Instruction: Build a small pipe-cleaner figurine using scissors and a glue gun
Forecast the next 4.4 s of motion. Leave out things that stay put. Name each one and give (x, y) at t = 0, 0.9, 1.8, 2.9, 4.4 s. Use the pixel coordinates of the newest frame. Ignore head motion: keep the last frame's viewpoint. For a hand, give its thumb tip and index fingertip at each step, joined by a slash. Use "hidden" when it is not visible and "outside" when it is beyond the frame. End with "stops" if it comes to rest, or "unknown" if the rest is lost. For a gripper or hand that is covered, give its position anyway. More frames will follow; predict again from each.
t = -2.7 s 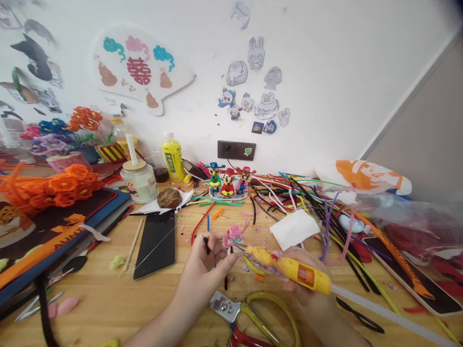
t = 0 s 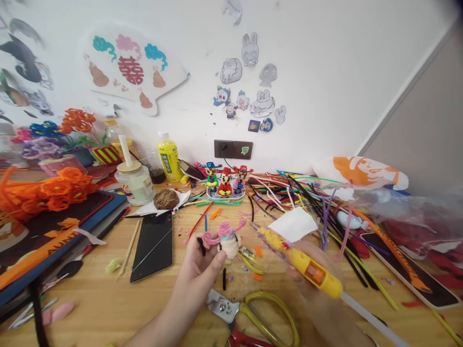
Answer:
yellow hot glue gun: (304, 263) (263, 240) stops
pipe-cleaner figurine head with pink hat: (227, 239) (249, 259) (249, 277) (243, 255) (248, 264)
short black pipe-cleaner piece: (202, 247) (224, 268) (237, 279) (247, 277) (249, 270)
left hand: (229, 250)/(218, 241) (242, 271)/(231, 271) (250, 281)/(247, 284) (244, 266)/(244, 244) (242, 269)/(242, 247)
right hand: (293, 269)/(288, 257) (261, 260)/(258, 260) (249, 264)/(251, 253) (268, 293)/(254, 287) (266, 272)/(258, 272)

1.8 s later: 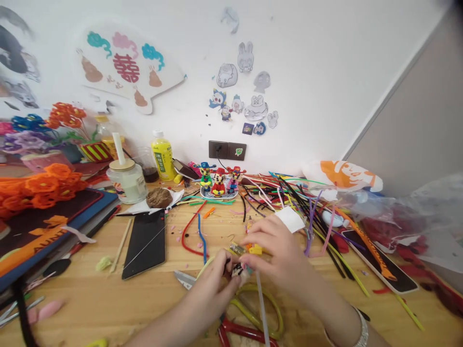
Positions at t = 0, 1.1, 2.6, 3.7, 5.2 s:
pipe-cleaner figurine head with pink hat: (239, 269) (234, 249) (238, 257) (239, 258) (238, 261)
short black pipe-cleaner piece: (228, 272) (237, 268) (240, 262) (239, 263) (238, 267)
left hand: (240, 274)/(237, 276) (235, 258)/(236, 239) (233, 261)/(234, 242) (233, 262)/(236, 245) (232, 265)/(240, 254)
right hand: (239, 256)/(241, 247) (256, 281)/(243, 276) (254, 263)/(247, 263) (251, 260)/(250, 258) (251, 264)/(246, 259)

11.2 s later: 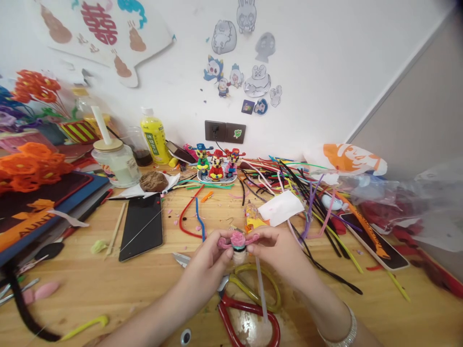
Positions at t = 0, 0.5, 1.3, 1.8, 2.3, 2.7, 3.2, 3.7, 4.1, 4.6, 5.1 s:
pipe-cleaner figurine head with pink hat: (239, 245) (239, 245) (240, 245) (239, 246) (236, 235) (235, 230) (227, 255) (237, 242) stops
short black pipe-cleaner piece: (239, 250) (239, 251) (241, 249) (240, 250) (236, 234) (235, 228) (225, 255) (236, 241) (233, 239) (239, 238) (237, 236)
left hand: (238, 247)/(239, 239) (240, 249)/(241, 241) (242, 246)/(240, 239) (241, 246)/(241, 242) (229, 253)/(235, 224) (215, 222)/(225, 216) (195, 208)/(196, 210) (204, 215)/(206, 211) (217, 225)/(221, 226) (226, 236)/(231, 229) (221, 230)/(225, 234)
right hand: (246, 248)/(244, 241) (246, 248)/(244, 242) (247, 246)/(244, 242) (245, 247)/(243, 243) (251, 230)/(243, 228) (239, 243)/(237, 223) (231, 268)/(228, 258) (247, 226)/(243, 234) (234, 226)/(238, 234) (255, 203)/(258, 214) (285, 168)/(288, 166)

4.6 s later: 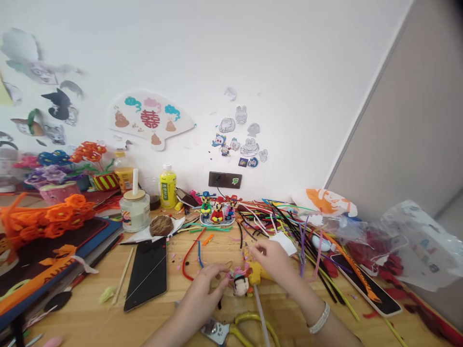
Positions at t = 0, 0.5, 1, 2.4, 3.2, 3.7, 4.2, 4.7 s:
pipe-cleaner figurine head with pink hat: (240, 282) (239, 281) (239, 281) (234, 273) (232, 269) (234, 273) (235, 274) (241, 275)
long black pipe cleaner: hidden hidden (297, 212) (285, 283) (296, 284) (296, 284) (289, 279) (277, 281)
left hand: (229, 278)/(233, 271) (224, 271)/(227, 277) (225, 271)/(226, 277) (232, 270)/(238, 265) (239, 281)/(233, 255) (239, 285)/(236, 261) (237, 279)/(235, 261) (237, 278)/(237, 262)
right hand: (253, 244)/(256, 255) (278, 211)/(281, 208) (300, 180)/(298, 181) (232, 290)/(228, 264) (252, 281)/(246, 277) (245, 283)/(242, 286) (248, 285)/(245, 281) (253, 282)/(251, 283)

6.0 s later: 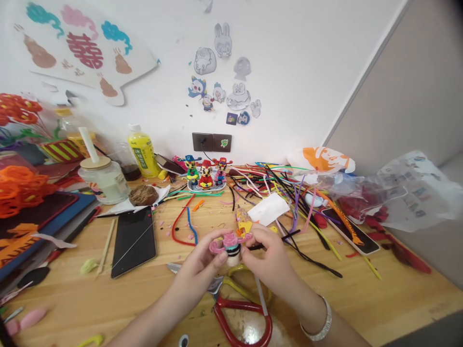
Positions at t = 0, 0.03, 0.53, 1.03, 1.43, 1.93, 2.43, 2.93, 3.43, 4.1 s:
pipe-cleaner figurine head with pink hat: (232, 247) (232, 246) (199, 233) (191, 241) (180, 250) stops
long black pipe cleaner: (268, 243) (268, 243) (263, 243) (265, 238) (230, 206) (200, 172) (242, 208) (246, 203) (252, 214) (259, 241)
scissors with red and yellow handles: (220, 289) (220, 289) (220, 289) (220, 289) (217, 287) (222, 260) (222, 253) (222, 245) (224, 243) (228, 237)
left hand: (230, 251)/(231, 233) (229, 250)/(230, 232) (205, 234)/(208, 222) (210, 237)/(213, 243) (186, 220)/(188, 232) (141, 209)/(150, 216) (191, 219)/(196, 231) (197, 218)/(198, 234) (199, 219)/(197, 234) (198, 215)/(196, 230)
right hand: (244, 246)/(249, 254) (244, 246)/(249, 254) (240, 247)/(238, 251) (232, 246)/(226, 241) (239, 298)/(224, 274) (225, 287)/(223, 264) unknown

